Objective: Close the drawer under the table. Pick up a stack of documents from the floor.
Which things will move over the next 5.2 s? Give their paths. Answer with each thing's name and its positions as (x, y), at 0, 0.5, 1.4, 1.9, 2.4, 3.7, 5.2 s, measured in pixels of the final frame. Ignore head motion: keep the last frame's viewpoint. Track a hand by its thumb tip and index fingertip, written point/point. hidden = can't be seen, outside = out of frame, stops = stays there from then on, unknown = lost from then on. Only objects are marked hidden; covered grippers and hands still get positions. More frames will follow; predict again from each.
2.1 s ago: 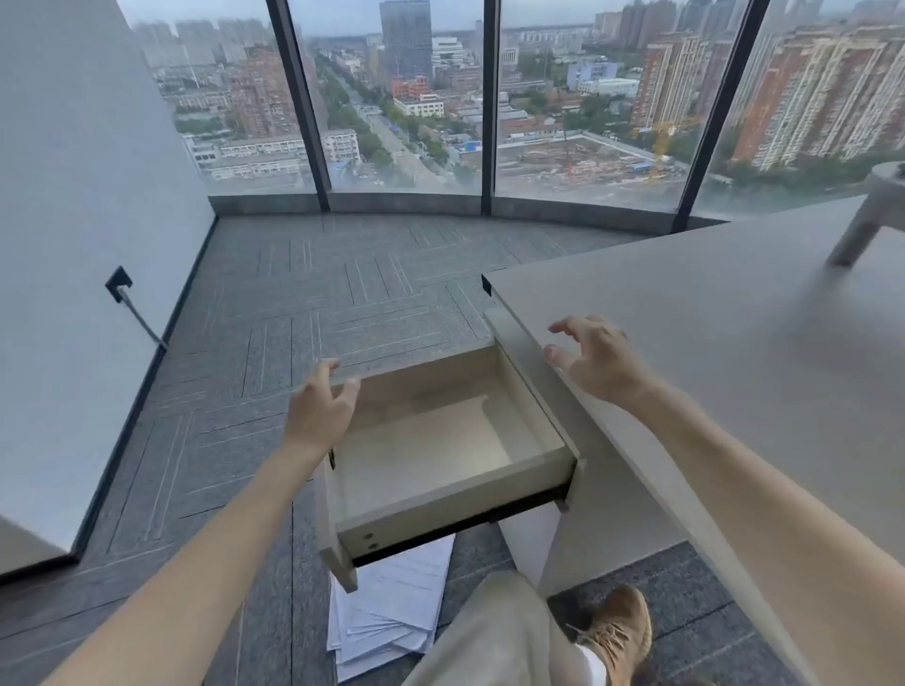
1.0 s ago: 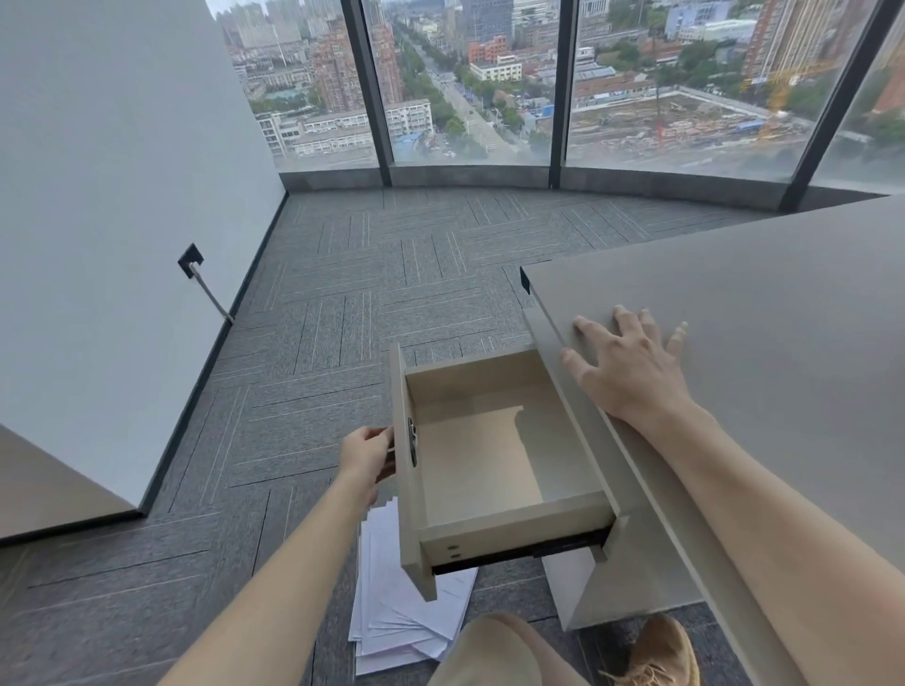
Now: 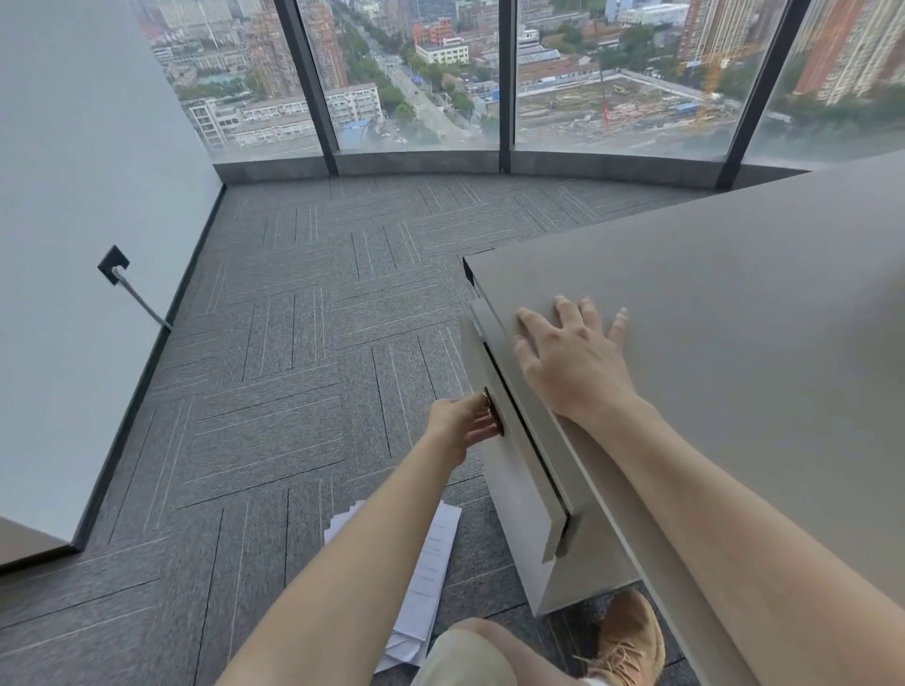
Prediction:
beige wooden drawer: (515, 438) (522, 423) (502, 398) stops
stack of white printed documents: (421, 580) (421, 580) (421, 580) (421, 580) (421, 580) (421, 580) (359, 544)
left hand: (495, 400)/(494, 407) (507, 397)/(508, 403) (493, 398)/(501, 412) (440, 413)/(426, 433) (228, 513)/(239, 510) (311, 539)/(304, 538) (336, 585)/(329, 576)
right hand: (520, 337)/(522, 309) (519, 336)/(522, 309) (519, 337)/(523, 310) (513, 358)/(526, 358) (337, 485)/(371, 439) (372, 511)/(381, 507) (398, 570)/(420, 543)

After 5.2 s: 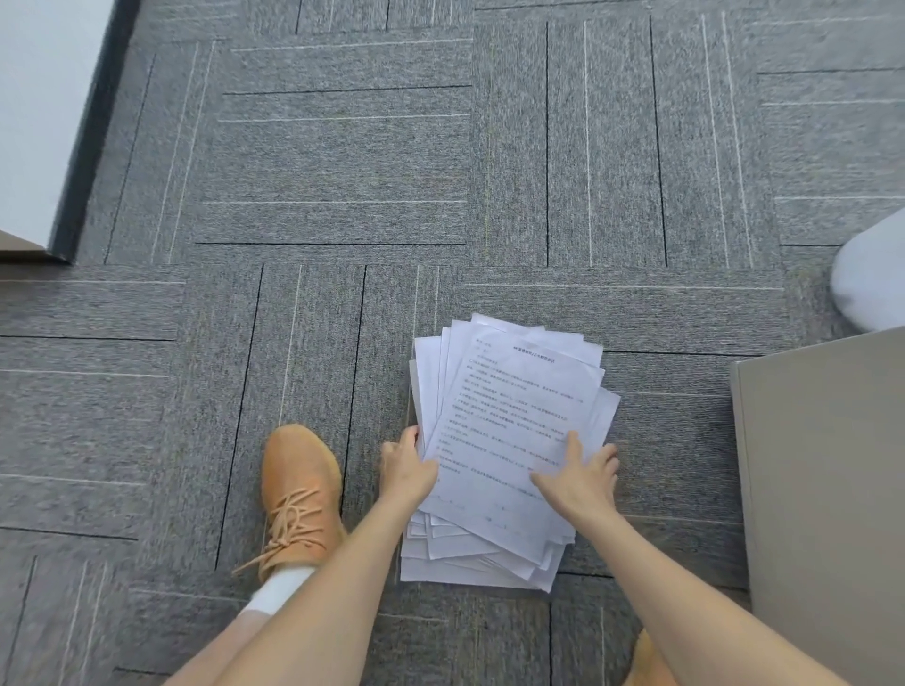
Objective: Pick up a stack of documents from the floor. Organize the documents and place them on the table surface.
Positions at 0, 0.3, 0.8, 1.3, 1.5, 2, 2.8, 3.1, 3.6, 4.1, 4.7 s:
stack of white printed documents: (502, 450) (498, 449) (507, 455) (544, 209) hidden hidden hidden hidden hidden hidden hidden
left hand: (434, 462)/(419, 430) (436, 459)/(425, 425) (455, 464)/(456, 448) (322, 325)/(410, 216) unknown
right hand: (536, 469)/(575, 432) (516, 477)/(552, 435) (571, 472)/(573, 467) (785, 245)/(789, 154) unknown

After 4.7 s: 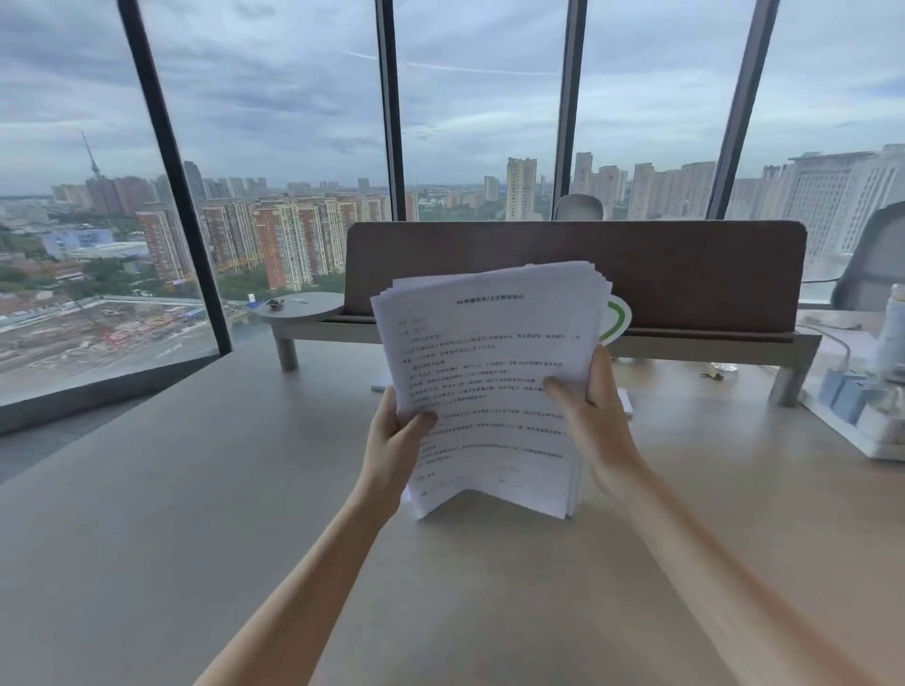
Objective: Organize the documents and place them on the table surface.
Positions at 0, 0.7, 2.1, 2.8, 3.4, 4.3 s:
stack of white printed documents: (495, 389) (503, 395) (462, 383) (280, 417) (228, 434) (245, 410)
left hand: (432, 423)/(433, 389) (443, 422)/(440, 396) (404, 432)/(416, 422) (193, 465)/(201, 434) (151, 438)/(163, 426) (169, 413)/(184, 405)
right hand: (550, 379)/(560, 344) (557, 394)/(564, 378) (526, 410)/(518, 398) (343, 419)/(323, 405) (282, 432)/(272, 421) (284, 422)/(286, 418)

